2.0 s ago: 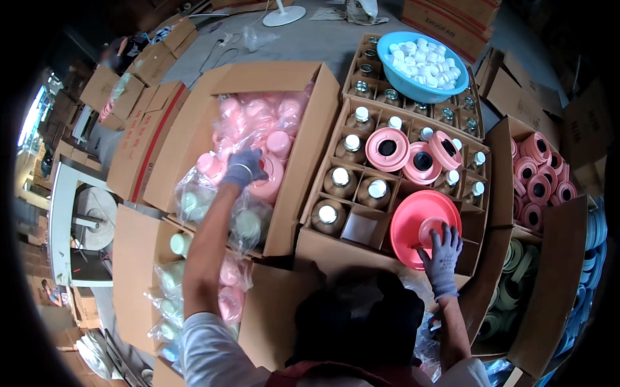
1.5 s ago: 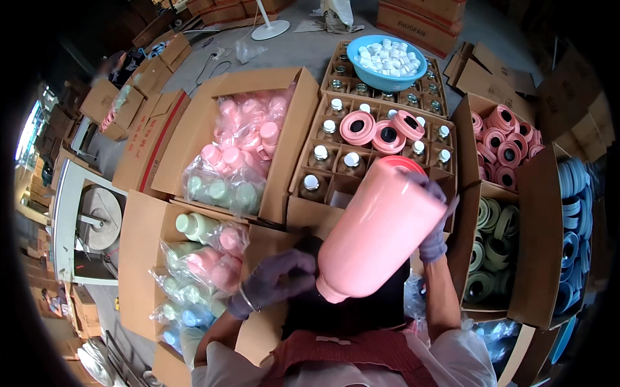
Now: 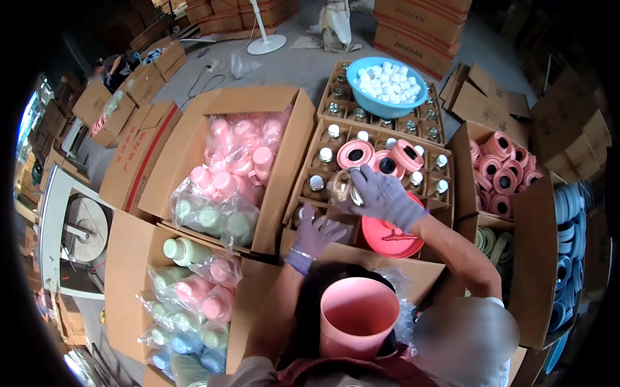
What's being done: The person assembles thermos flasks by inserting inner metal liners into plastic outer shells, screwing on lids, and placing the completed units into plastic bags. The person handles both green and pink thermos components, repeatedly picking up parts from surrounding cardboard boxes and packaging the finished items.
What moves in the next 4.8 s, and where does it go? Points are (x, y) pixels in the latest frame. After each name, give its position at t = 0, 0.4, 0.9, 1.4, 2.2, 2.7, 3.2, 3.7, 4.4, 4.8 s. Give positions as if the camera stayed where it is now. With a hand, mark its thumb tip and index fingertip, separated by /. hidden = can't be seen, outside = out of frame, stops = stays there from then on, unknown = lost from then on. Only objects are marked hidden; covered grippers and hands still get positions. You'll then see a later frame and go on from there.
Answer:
pink thermos shell: (358, 317) (358, 317) (302, 339) (311, 334) (358, 293) (351, 295) (346, 332) (351, 328) stops
silver thermos liner: (345, 190) (354, 246) (356, 300) (356, 349) (406, 289) (388, 304) (374, 315) (362, 324) stops
pink screw-on base lid: (356, 156) (356, 156) (356, 156) (356, 156) (356, 156) (356, 156) (356, 156) (357, 178) (371, 257) (416, 274)
left hand: (310, 204)/(320, 207) (319, 205)/(338, 194) (272, 338)/(269, 317) (308, 341)/(303, 315) (396, 330)/(375, 273) (350, 293)/(363, 264) (375, 317)/(362, 302) (335, 240)/(327, 218) (364, 272)/(364, 253) (407, 318)/(433, 295)
right hand: (353, 205)/(356, 177) (399, 304)/(416, 265) (358, 378)/(363, 337) (345, 386)/(358, 355) (386, 322)/(409, 267) (388, 353)/(424, 315) (369, 197)/(374, 183) (377, 172)/(377, 153) (386, 276)/(383, 261) (410, 273)/(393, 245)

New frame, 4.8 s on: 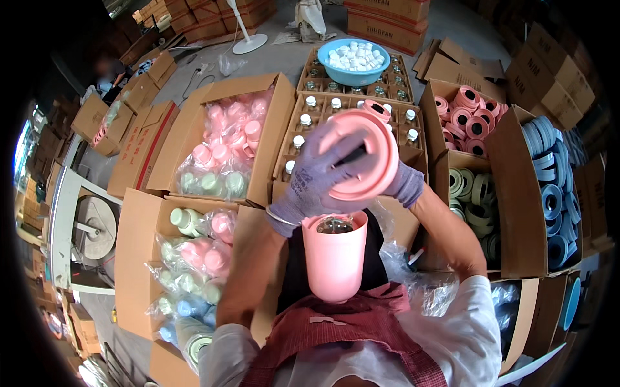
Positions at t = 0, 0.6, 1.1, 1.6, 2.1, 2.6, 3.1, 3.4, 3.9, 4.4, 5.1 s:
pink thermos shell: (335, 257) (335, 257) (333, 257) (331, 262) (339, 263) (358, 267) (356, 251) (349, 263) (347, 261) (362, 288) (271, 196)
pink screw-on base lid: (358, 155) (344, 134) (332, 209) (323, 217) (343, 226) (409, 260) (411, 254) (405, 242) (404, 245) (409, 274) (255, 129)
left hand: (364, 200)/(372, 161) (357, 169)/(347, 125) (318, 240)/(335, 206) (310, 237)/(326, 209) (324, 209)/(325, 189) (343, 267)/(349, 252) (343, 238)/(350, 228) (330, 247)/(331, 238) (322, 237)/(326, 235) (333, 266)/(335, 261) (274, 221)/(264, 208)
right hand: (354, 156)/(337, 137) (334, 146)/(327, 129) (350, 185)/(337, 187) (342, 197)/(331, 200) (352, 261)/(343, 234) (410, 225)/(389, 230) (414, 221)/(397, 222) (402, 275)/(395, 214) (392, 281)/(402, 215) (408, 267)/(398, 250) (367, 171)/(374, 164)

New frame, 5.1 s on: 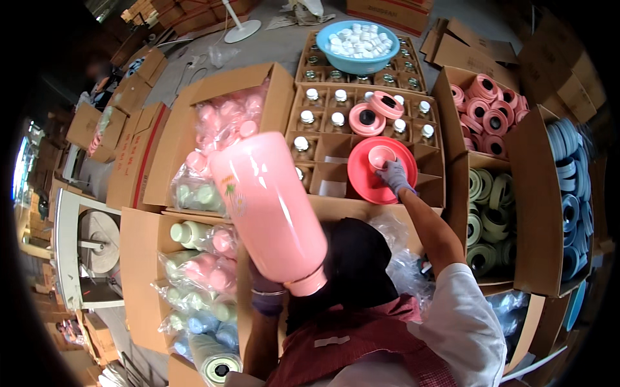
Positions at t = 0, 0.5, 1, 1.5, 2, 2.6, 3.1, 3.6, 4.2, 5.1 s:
pink thermos shell: (271, 211) (307, 169) (315, 163) (298, 270) (298, 261) (308, 251) (312, 256) (347, 286) (338, 289) (338, 289)
pink cup cap: (382, 158) (366, 229) (374, 231) hidden hidden hidden (237, 273) (353, 215) (333, 235) (333, 235)
pink screw-on base lid: (244, 143) (260, 123) (270, 111) (328, 248) (335, 248) (361, 245) (366, 252) (326, 335) hidden hidden
red two-pronged wrench: (383, 182) (383, 182) (383, 182) (379, 175) (367, 260) (400, 248) (389, 236) (392, 182) (378, 181) (378, 181)
clear plastic bag: hidden hidden hidden hidden hidden hidden hidden hidden (376, 221) (352, 158)
left hand: (277, 247)/(265, 232) (336, 222)/(324, 201) (337, 220)/(322, 202) (263, 276)/(261, 262) (270, 265)/(272, 251) (264, 245)/(263, 235) (263, 256)/(266, 247) (358, 275)/(362, 262) (313, 195)/(315, 187) (346, 182)/(344, 167)
right hand: (374, 174)/(382, 164) (357, 233)/(378, 210) (369, 248)/(385, 213) (378, 179)/(380, 173) (363, 260)/(357, 251) (397, 237)/(392, 244) (373, 241)/(375, 243) (392, 186)/(395, 179) (377, 215)/(381, 209) (367, 186)/(371, 161)

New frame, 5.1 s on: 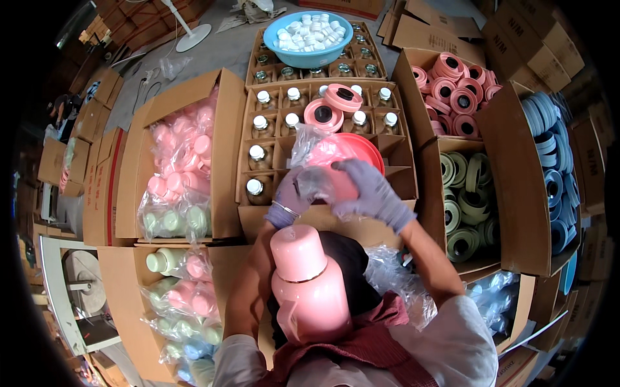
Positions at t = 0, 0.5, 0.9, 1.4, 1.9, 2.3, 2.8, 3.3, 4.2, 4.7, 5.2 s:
pink thermos shell: (312, 300) (312, 300) (312, 300) (312, 300) (221, 327) (165, 273) (177, 259) (173, 267) stops
pink cup cap: (297, 252) (297, 252) (297, 252) (297, 252) (193, 288) (159, 297) (174, 273) (189, 250) hidden hidden hidden
clear plastic bag: (318, 163) (337, 213) (313, 241) (317, 292) (205, 354) (156, 285) (173, 263) stops
green thermos shell: (173, 262) (173, 262) (173, 262) (173, 262) (173, 262) (173, 262) (173, 262) (173, 253) (207, 216) (313, 243) (328, 289)
green cup cap: (156, 262) (156, 262) (156, 262) (156, 262) (156, 262) (156, 262) (156, 262) (160, 255) (267, 257) (361, 307) (350, 171)
left hand: (315, 188)/(312, 170) (306, 198)/(304, 190) (253, 246)/(266, 228) (270, 326)/(278, 324) (229, 340)/(232, 340) (185, 283)/(182, 289) (205, 263)/(200, 264) (165, 261)/(171, 262) (242, 280)/(240, 280) (263, 203)/(271, 198) (310, 294)/(305, 294)
right hand: (337, 194)/(339, 166) (355, 176)/(346, 172) (360, 226)/(357, 222) (382, 333)/(376, 332) (285, 324)/(276, 321) (265, 290)/(252, 281) (252, 294)/(244, 287) (264, 290)/(255, 287) (279, 248)/(279, 216) (367, 318)/(352, 328) (353, 183)/(352, 155)

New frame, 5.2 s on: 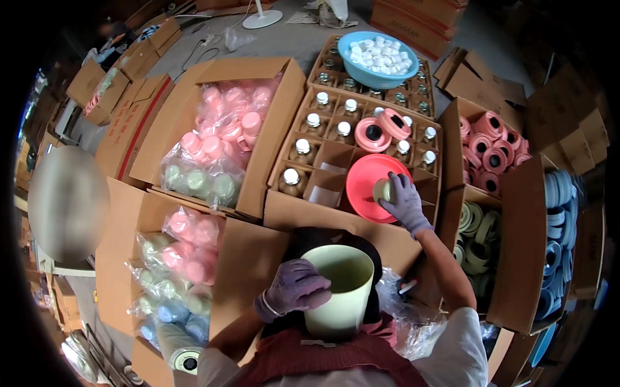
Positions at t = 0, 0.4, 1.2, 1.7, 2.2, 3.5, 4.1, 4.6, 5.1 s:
green thermos shell: (337, 290) (327, 292) (327, 292) (291, 304) (304, 291) (319, 261) (335, 303) stops
green cup cap: (385, 191) (379, 173) stops
silver thermos liner: (292, 181) (286, 184) (308, 205) (323, 246) (338, 287) hidden hidden (340, 271) (340, 271)
green screw-on base lid: hidden hidden hidden hidden hidden (475, 293) (447, 286) (436, 229) (402, 243)
left hand: (327, 288)/(324, 286) (274, 209)/(281, 197) (287, 182)/(296, 163) (252, 293)/(247, 277) (291, 267)/(292, 249) (306, 243)/(322, 224) (345, 273)/(343, 263) (416, 227)/(421, 203) (383, 265)/(397, 206)
right hand: (384, 202)/(391, 177) (287, 189)/(281, 173) (374, 251)/(372, 225) (337, 349)/(344, 306) (335, 350)/(338, 304) (340, 327)/(365, 294) (459, 276)/(459, 273) (447, 218)/(462, 190) (421, 206)/(377, 223)

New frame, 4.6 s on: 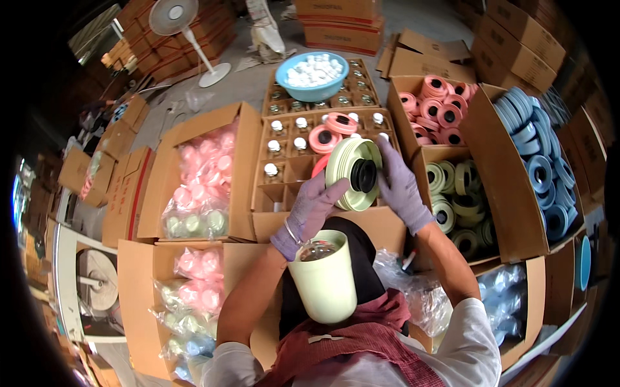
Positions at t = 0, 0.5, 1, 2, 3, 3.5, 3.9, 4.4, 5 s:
green thermos shell: (324, 279) (324, 279) (324, 279) (324, 279) (339, 294) (340, 305) (339, 309) (345, 293) (336, 272)
green screw-on base lid: (355, 174) (310, 185) (292, 182) (281, 232) (363, 266) (382, 291) (364, 298) (388, 281) (385, 263)
left hand: (343, 181)/(349, 165) (311, 212)/(313, 168) (269, 182)/(293, 169) (291, 258)/(296, 223) (324, 289)/(329, 275) (311, 295)/(309, 284) (314, 293)/(317, 285) (307, 277)/(308, 270) (303, 261)/(306, 252)
right hand: (382, 170)/(379, 140) (343, 165)/(315, 192) (310, 200)/(332, 174) (333, 198)/(329, 203) (369, 274)/(364, 240) (388, 282)/(379, 255) (360, 302)/(347, 276) (385, 265)/(376, 243) (389, 252)/(380, 228)

